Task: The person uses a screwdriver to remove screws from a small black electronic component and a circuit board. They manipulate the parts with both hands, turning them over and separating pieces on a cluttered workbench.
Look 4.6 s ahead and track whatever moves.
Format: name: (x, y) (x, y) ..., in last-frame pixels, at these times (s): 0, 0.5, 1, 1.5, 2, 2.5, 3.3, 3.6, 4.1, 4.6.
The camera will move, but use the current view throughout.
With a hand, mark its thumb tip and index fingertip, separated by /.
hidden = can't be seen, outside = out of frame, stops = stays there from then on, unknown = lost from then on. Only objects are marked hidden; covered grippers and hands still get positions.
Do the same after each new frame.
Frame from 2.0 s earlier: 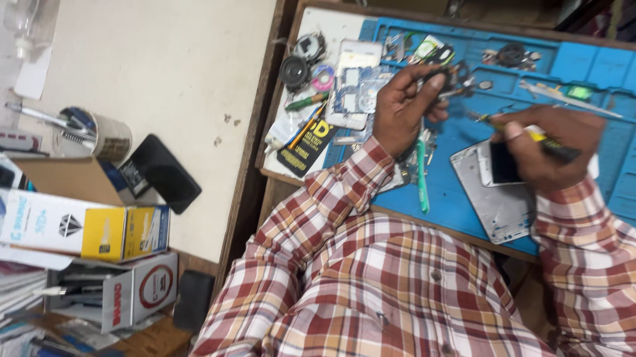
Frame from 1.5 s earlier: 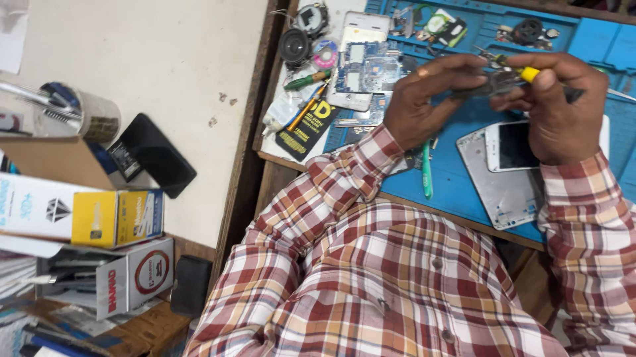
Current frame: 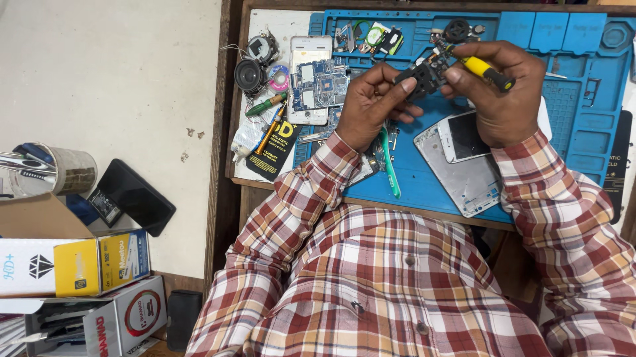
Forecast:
yellow and black screwdriver: (475, 65) (477, 66) (477, 68) (477, 67) (482, 63) (469, 71) (466, 72) (463, 73) (489, 62) (474, 80)
small black electronic component: (425, 75) (426, 75) (426, 75) (428, 77) (431, 68) (418, 67) (419, 74) (417, 75) (409, 75) (408, 73)
left hand: (411, 82)/(409, 84) (401, 81)/(401, 68) (402, 78)/(406, 84) (400, 77)/(403, 84) (414, 88)/(416, 80) (395, 67)/(395, 81) (402, 71)/(392, 37) (403, 71)/(405, 60) (395, 67)/(390, 75) (394, 69)/(390, 74)
right hand: (451, 72)/(457, 57) (453, 71)/(459, 57) (452, 70)/(460, 57) (455, 70)/(454, 56) (461, 65)/(465, 51) (447, 75)/(450, 58) (446, 76)/(446, 60) (443, 77)/(445, 62) (485, 59)/(475, 52) (459, 74)/(453, 69)

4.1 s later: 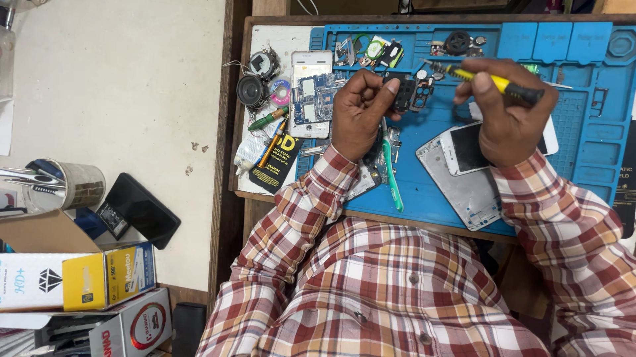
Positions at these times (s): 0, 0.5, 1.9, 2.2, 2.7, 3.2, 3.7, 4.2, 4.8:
yellow and black screwdriver: (487, 80) (472, 98) (437, 112) (425, 121) (454, 110) (452, 109) (462, 99) (427, 120) (415, 123)
small black electronic component: (407, 91) (406, 89) (394, 86) (393, 86) (384, 76) (391, 82) (400, 83) (386, 86) (381, 88)
left hand: (392, 84)/(389, 92) (392, 85)/(389, 90) (396, 88)/(382, 96) (392, 88)/(379, 97) (377, 76)/(368, 84) (383, 82)/(374, 86) (394, 90)/(384, 96) (389, 83)/(371, 95) (388, 87)/(369, 99)
right hand: (482, 78)/(473, 69) (456, 92)/(450, 87) (424, 114)/(423, 94) (412, 126)/(415, 111) (441, 112)/(443, 95) (438, 110)/(439, 95) (446, 96)/(443, 88) (414, 122)/(417, 106) (408, 129)/(408, 114)

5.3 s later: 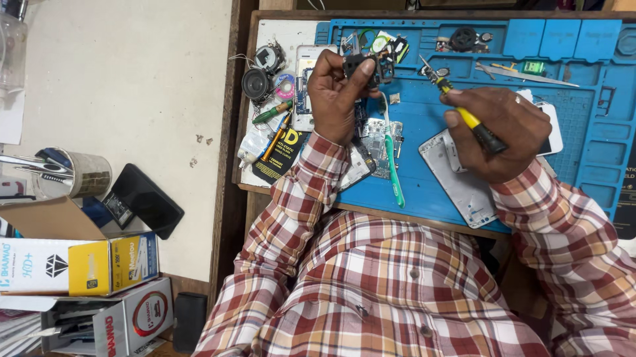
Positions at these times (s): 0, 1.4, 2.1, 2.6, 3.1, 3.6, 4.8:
yellow and black screwdriver: (461, 109) (469, 94) (428, 103) (455, 107) (462, 101) (463, 101) (453, 97)
small black electronic component: (370, 67) (393, 87) (380, 78) (364, 66) (372, 72) (378, 72) (381, 76)
left hand: (365, 66)/(351, 71) (393, 93)/(379, 92) (385, 81)/(371, 87) (361, 66)/(350, 70) (367, 69)/(356, 72) (372, 70)/(366, 67) (374, 72)/(367, 72)
right hand: (451, 111)/(454, 97) (452, 89)/(455, 81) (420, 113)/(415, 96) (442, 109)/(446, 92) (447, 98)/(449, 81) (448, 97)/(448, 84) (436, 100)/(435, 88)

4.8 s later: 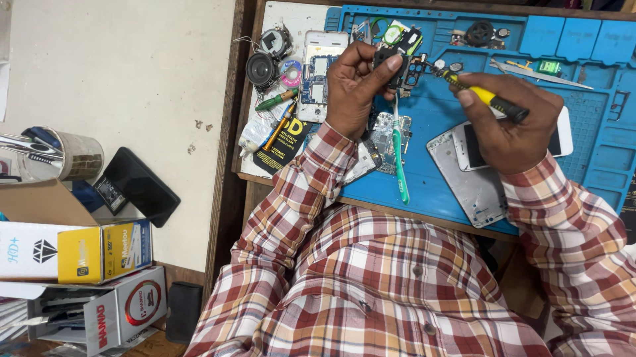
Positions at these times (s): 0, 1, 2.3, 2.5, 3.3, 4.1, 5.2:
yellow and black screwdriver: (478, 93) (475, 104) (451, 122) (462, 111) (458, 113) (472, 102) (481, 98)
small black electronic component: (399, 67) (390, 60) (372, 51) (378, 53) (384, 59) (397, 64) (437, 107)
left hand: (392, 62)/(384, 63) (384, 54)/(373, 58) (370, 46)/(362, 53) (372, 47)/(363, 53) (379, 52)/(367, 58) (393, 67)/(379, 69) (429, 105)/(421, 104)
right hand: (460, 96)/(459, 83) (461, 103)/(465, 92) (436, 119)/(442, 107) (445, 108)/(451, 91) (443, 113)/(449, 97) (450, 104)/(455, 95) (449, 118)/(452, 86)

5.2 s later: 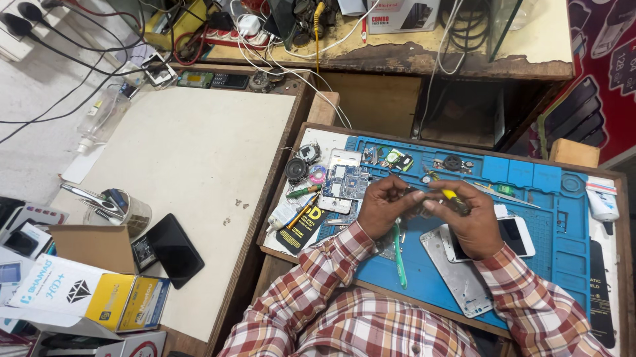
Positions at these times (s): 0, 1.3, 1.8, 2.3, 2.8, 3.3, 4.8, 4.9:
yellow and black screwdriver: (449, 195) (464, 188) (463, 186) (469, 186) (461, 186) (465, 182) stops
small black electronic component: (421, 199) (430, 190) (429, 188) (434, 188) (432, 187) (432, 187) (430, 182) (430, 182)
right hand: (430, 207)/(430, 187) (439, 196)/(446, 181) (442, 194)/(448, 180) (446, 195)/(453, 180) (439, 195)/(445, 180) (441, 190)/(450, 175) (447, 185)/(452, 171) (446, 185)/(452, 170)

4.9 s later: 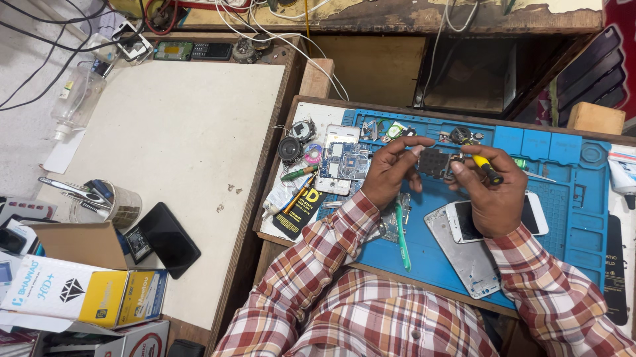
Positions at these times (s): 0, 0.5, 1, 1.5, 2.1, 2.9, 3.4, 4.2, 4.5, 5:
yellow and black screwdriver: (480, 161) (482, 160) (483, 161) (480, 162) (476, 166) (478, 168) (478, 167) (483, 164) (493, 163) (486, 166)
left hand: (417, 150)/(431, 144) (416, 146)/(431, 144) (419, 149)/(428, 146) (425, 158)/(426, 151) (427, 162)/(426, 160) (429, 163)/(418, 165) (430, 176)/(430, 167) (427, 164)/(432, 156) (421, 160)/(426, 151) (430, 171)/(428, 172)

